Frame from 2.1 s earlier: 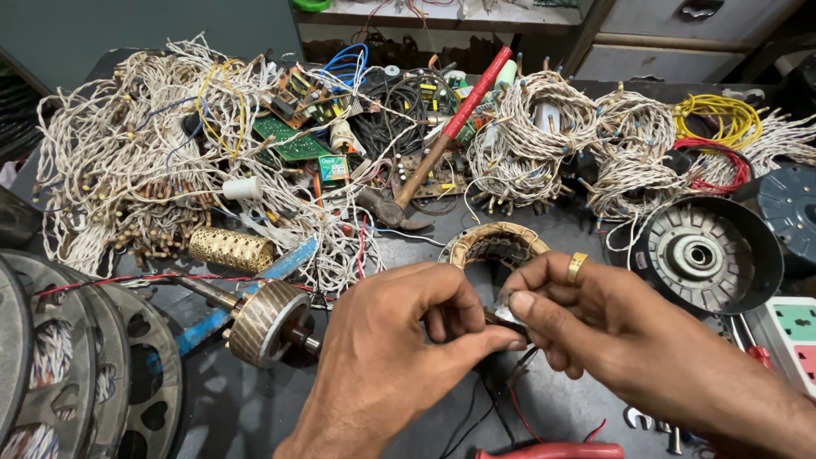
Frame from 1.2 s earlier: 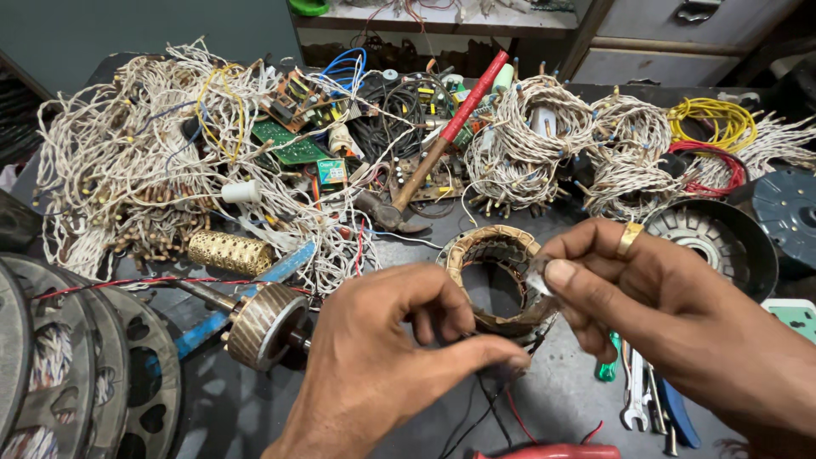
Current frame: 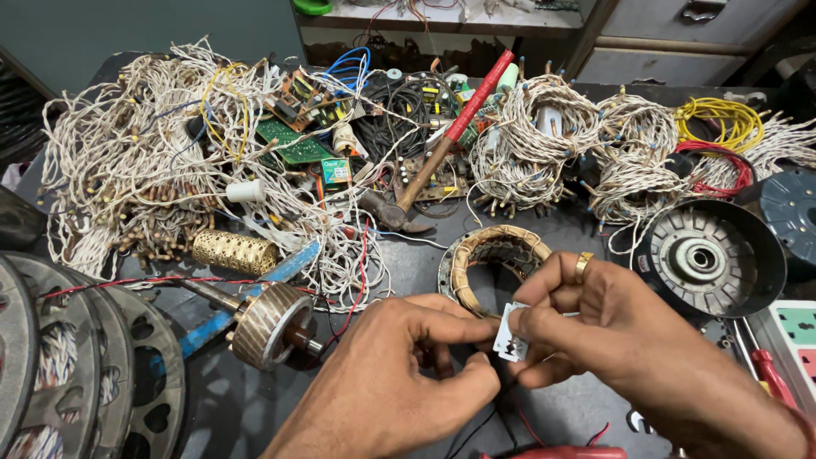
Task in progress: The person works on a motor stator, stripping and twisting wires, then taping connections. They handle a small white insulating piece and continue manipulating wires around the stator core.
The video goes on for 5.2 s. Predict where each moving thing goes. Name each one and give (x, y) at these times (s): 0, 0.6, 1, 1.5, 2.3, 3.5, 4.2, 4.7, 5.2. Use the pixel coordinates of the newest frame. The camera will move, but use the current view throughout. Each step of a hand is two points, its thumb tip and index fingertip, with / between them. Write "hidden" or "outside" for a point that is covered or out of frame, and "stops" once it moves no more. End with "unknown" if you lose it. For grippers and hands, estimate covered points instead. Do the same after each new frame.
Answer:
double-edge razor blade: (513, 331) (499, 342) (518, 315) (565, 278) (534, 298) (532, 285) (534, 274) (517, 301) (521, 308)
left hand: (487, 373)/(498, 349) (487, 401)/(490, 352) (491, 372)/(501, 308) (489, 331)/(474, 317) (505, 327)/(508, 306) (517, 331)/(470, 335) (511, 323)/(509, 314) (519, 325)/(488, 323) (513, 325)/(486, 326)
right hand: (516, 314)/(524, 307) (510, 319)/(514, 310) (538, 297)/(535, 281) (576, 265)/(578, 239) (559, 314)/(542, 298) (550, 294)/(527, 272) (559, 292)/(538, 276) (541, 309)/(522, 291) (538, 316)/(519, 305)

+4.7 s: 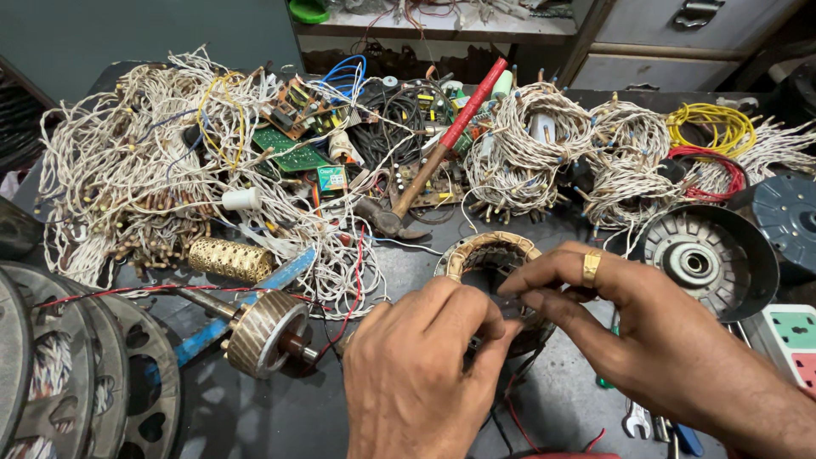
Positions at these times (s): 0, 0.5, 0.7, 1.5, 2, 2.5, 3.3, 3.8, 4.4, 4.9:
double-edge razor blade: (510, 307) (514, 314) (515, 319) (540, 304) (512, 312) (511, 321) (510, 314) (510, 322) (513, 325) (553, 264)
left hand: (511, 331)/(480, 329) (506, 332)/(479, 333) (511, 337)/(478, 335) (546, 348)/(484, 363) (523, 351)/(485, 355) (523, 348)/(486, 356) (518, 349)/(476, 356) (515, 346)/(474, 353) (518, 349)/(469, 355) (533, 358)/(471, 334)
right hand: (533, 315)/(515, 297) (531, 322)/(512, 311) (533, 326)/(513, 312) (562, 306)/(545, 286) (527, 311)/(512, 301) (521, 321)/(511, 316) (523, 313)/(513, 304) (517, 321)/(505, 319) (526, 322)/(508, 318) (579, 267)/(563, 261)

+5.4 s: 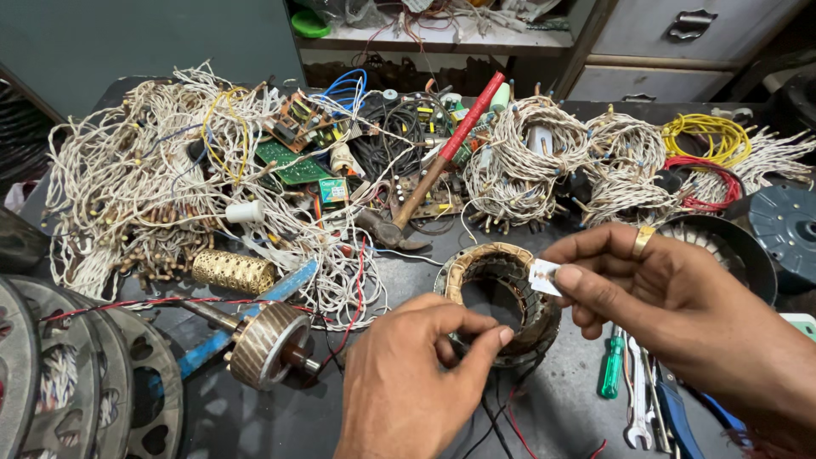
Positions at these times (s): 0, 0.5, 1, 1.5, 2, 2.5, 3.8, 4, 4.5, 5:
double-edge razor blade: (546, 277) (529, 285) (510, 302) (496, 300) (497, 300) (510, 291) (507, 288) (505, 292) stops
left hand: (500, 342)/(487, 338) (502, 323)/(477, 305) (504, 321)/(481, 304) (498, 319)/(482, 302) (494, 327)/(482, 310) (500, 320)/(484, 298) (498, 319)/(494, 295) (503, 317)/(495, 301) (503, 315)/(495, 301) (474, 304)/(476, 290)
right hand: (568, 278)/(560, 269) (559, 300)/(541, 277) (541, 311)/(541, 297) (512, 324)/(509, 305) (503, 328)/(511, 305) (526, 315)/(526, 301) (518, 308)/(521, 296) (525, 315)/(520, 306) (515, 319)/(514, 302) (525, 310)/(521, 310)

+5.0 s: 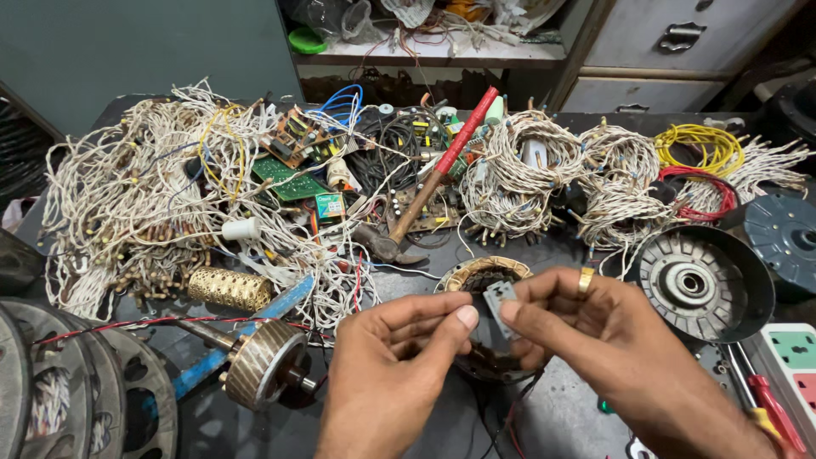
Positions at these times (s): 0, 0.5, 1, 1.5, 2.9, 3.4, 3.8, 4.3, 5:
double-edge razor blade: (502, 309) (524, 309) (500, 330) (492, 335) (523, 296) (580, 387) (581, 417) hidden hidden
left hand: (470, 317)/(472, 302) (450, 326)/(456, 303) (466, 350)/(452, 301) (462, 352)/(424, 277) (467, 343)/(430, 274) (488, 336)/(447, 260) (466, 325)/(429, 247) (422, 279)/(391, 232) (261, 255)/(265, 257)
right hand: (521, 323)/(518, 323) (539, 304)/(536, 304) (510, 323)/(509, 323) (501, 330)/(501, 328) (541, 311)/(531, 283) (593, 397)/(582, 380) (591, 424)/(590, 406) outside outside

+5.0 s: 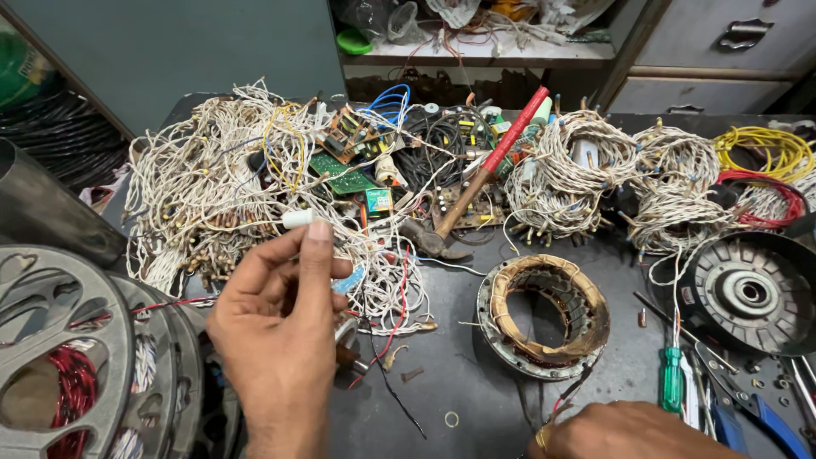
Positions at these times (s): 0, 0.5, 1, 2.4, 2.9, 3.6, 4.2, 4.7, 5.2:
thin white wire piece with orange band: (676, 319) (676, 319) (676, 319) (578, 311) (515, 301) (505, 395) (541, 355) (415, 311) (445, 332)
left hand: (323, 238)/(324, 241) (383, 265)/(368, 262) (376, 270)/(359, 257) (560, 332)/(560, 308) (483, 276)/(490, 261) (561, 419)/(535, 362) (522, 370)/(530, 359) (444, 297)/(448, 293) (481, 323)/(479, 314)
right hand: outside (687, 428)/(694, 424) (756, 368)/(773, 372) (601, 350)/(607, 355) (613, 341)/(597, 328) (583, 398)/(566, 380) (601, 350)/(583, 321) (610, 322)/(596, 300) (590, 349)/(576, 323)

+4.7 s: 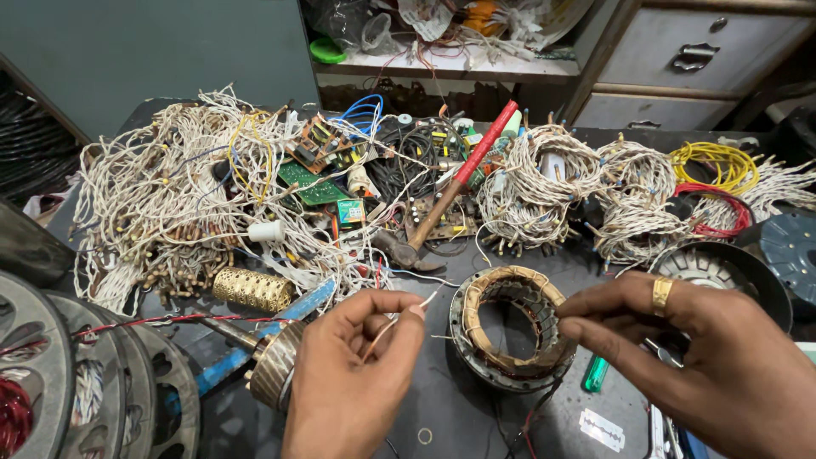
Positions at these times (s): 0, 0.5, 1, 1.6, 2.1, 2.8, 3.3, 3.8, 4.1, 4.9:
thin white wire piece with orange band: (389, 328) (419, 349) (436, 351) (453, 347) (460, 355) (458, 358) (463, 359) (462, 356) stops
left hand: (418, 314)/(422, 309) (455, 339)/(453, 329) (473, 349)/(479, 331) (502, 353)/(492, 341) (502, 355)/(495, 340) (490, 366)/(487, 344) (493, 369)/(487, 353) (504, 365)/(494, 354) (499, 366)/(492, 350) (504, 359)/(497, 343)
right hand: (579, 336)/(566, 314) (561, 363)/(548, 336) (520, 362)/(500, 318) (523, 348)/(515, 347) (535, 341)/(532, 345) (529, 341)/(524, 339) (526, 339)/(518, 334) (520, 338)/(511, 335) (527, 336)/(518, 334) (529, 339)/(520, 336)

